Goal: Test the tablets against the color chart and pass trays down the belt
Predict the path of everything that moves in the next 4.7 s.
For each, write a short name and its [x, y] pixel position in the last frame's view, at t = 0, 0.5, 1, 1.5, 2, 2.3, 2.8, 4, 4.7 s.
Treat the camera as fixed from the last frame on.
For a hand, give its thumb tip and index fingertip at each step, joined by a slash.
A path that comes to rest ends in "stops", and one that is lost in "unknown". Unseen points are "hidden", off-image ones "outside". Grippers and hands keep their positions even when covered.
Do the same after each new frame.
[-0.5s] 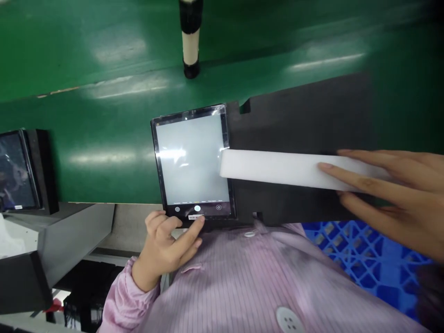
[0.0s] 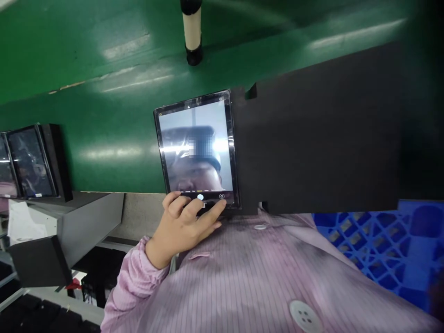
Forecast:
white foam strip: [367, 145] [443, 121] [443, 121] [443, 121] [443, 121] [443, 121] [443, 121] [443, 121] hidden
black tablet: [196, 153] [196, 156] [218, 170] hidden hidden hidden hidden hidden hidden
left hand: [220, 217]/[223, 203] [173, 195]/[159, 174] [190, 193]/[180, 168] unknown

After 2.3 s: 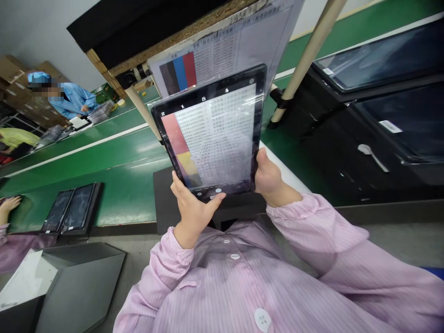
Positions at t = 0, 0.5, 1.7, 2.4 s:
black tablet: [212, 135] [218, 160] [226, 164] [223, 159]
left hand: [223, 193]/[172, 170] [178, 180]/[174, 164] [191, 185]/[185, 172] [191, 183]/[184, 169]
right hand: [257, 146]/[229, 149] [271, 142]/[260, 95] [266, 144]/[265, 106] [236, 157]/[282, 102]

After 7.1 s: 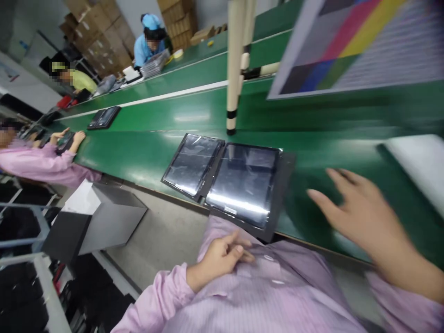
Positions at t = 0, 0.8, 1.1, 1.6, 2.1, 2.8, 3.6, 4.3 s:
white foam strip: [422, 171] [422, 171] [422, 171] [422, 171] [422, 171] outside outside outside
black foam tray: [216, 176] [256, 190] [256, 190] [256, 181] stops
black tablet: [193, 165] [222, 182] [222, 182] [221, 179] [229, 177] [229, 177] [227, 171] [225, 165]
black tablet: [243, 183] [307, 193] [308, 193] [302, 192] [306, 186] stops
left hand: [245, 248]/[251, 234] [254, 153]/[250, 146] [257, 154]/[258, 143] [253, 152]/[253, 144] [212, 201]/[221, 199] [211, 180]/[214, 172] unknown
right hand: [306, 186]/[317, 169] [327, 168]/[336, 156] [305, 164]/[328, 139] [292, 159]/[300, 143] [340, 226]/[314, 216] outside [434, 239]/outside outside

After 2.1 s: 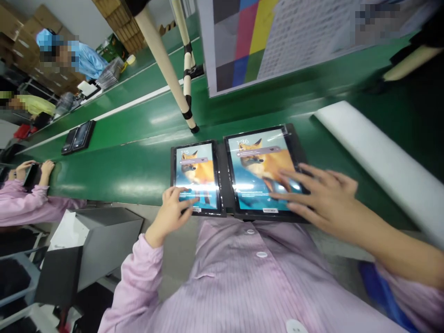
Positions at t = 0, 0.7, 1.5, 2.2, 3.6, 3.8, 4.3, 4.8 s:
white foam strip: [385, 166] [390, 167] [383, 166] [378, 148] [294, 162] [294, 163] [293, 166] [299, 164]
black tablet: [196, 178] [196, 178] [194, 171] [192, 167] stops
left hand: [187, 203]/[195, 198] [184, 182]/[185, 173] unknown
right hand: [287, 197]/[271, 192] [356, 178]/[382, 167] [352, 187]/[379, 162] [356, 198]/[407, 174] [270, 182]/[266, 168] [271, 181]/[265, 166] [390, 158]/[356, 161] [272, 177]/[255, 173]

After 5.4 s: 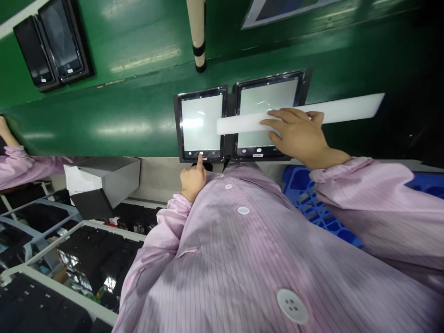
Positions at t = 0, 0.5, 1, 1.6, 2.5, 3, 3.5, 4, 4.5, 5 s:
white foam strip: [302, 115] [302, 114] [297, 115] [292, 116] [310, 158] [311, 156] [277, 159] [280, 158] [282, 161] [322, 161]
left hand: [202, 168]/[199, 154] [215, 169]/[216, 156] [254, 166]/[257, 152] [234, 170]/[241, 161] [239, 170]/[247, 162] [213, 171]/[219, 158] [205, 171]/[211, 159] [198, 169]/[203, 156] [201, 169]/[207, 158] [215, 164]/[222, 155]

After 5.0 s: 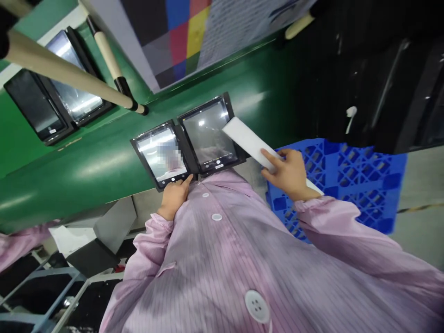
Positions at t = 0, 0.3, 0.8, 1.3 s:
white foam strip: [267, 155] [267, 156] [268, 158] [276, 160]
left hand: [187, 186]/[191, 175] [205, 181]/[215, 170] [210, 177]/[218, 166] [205, 181]/[212, 168]

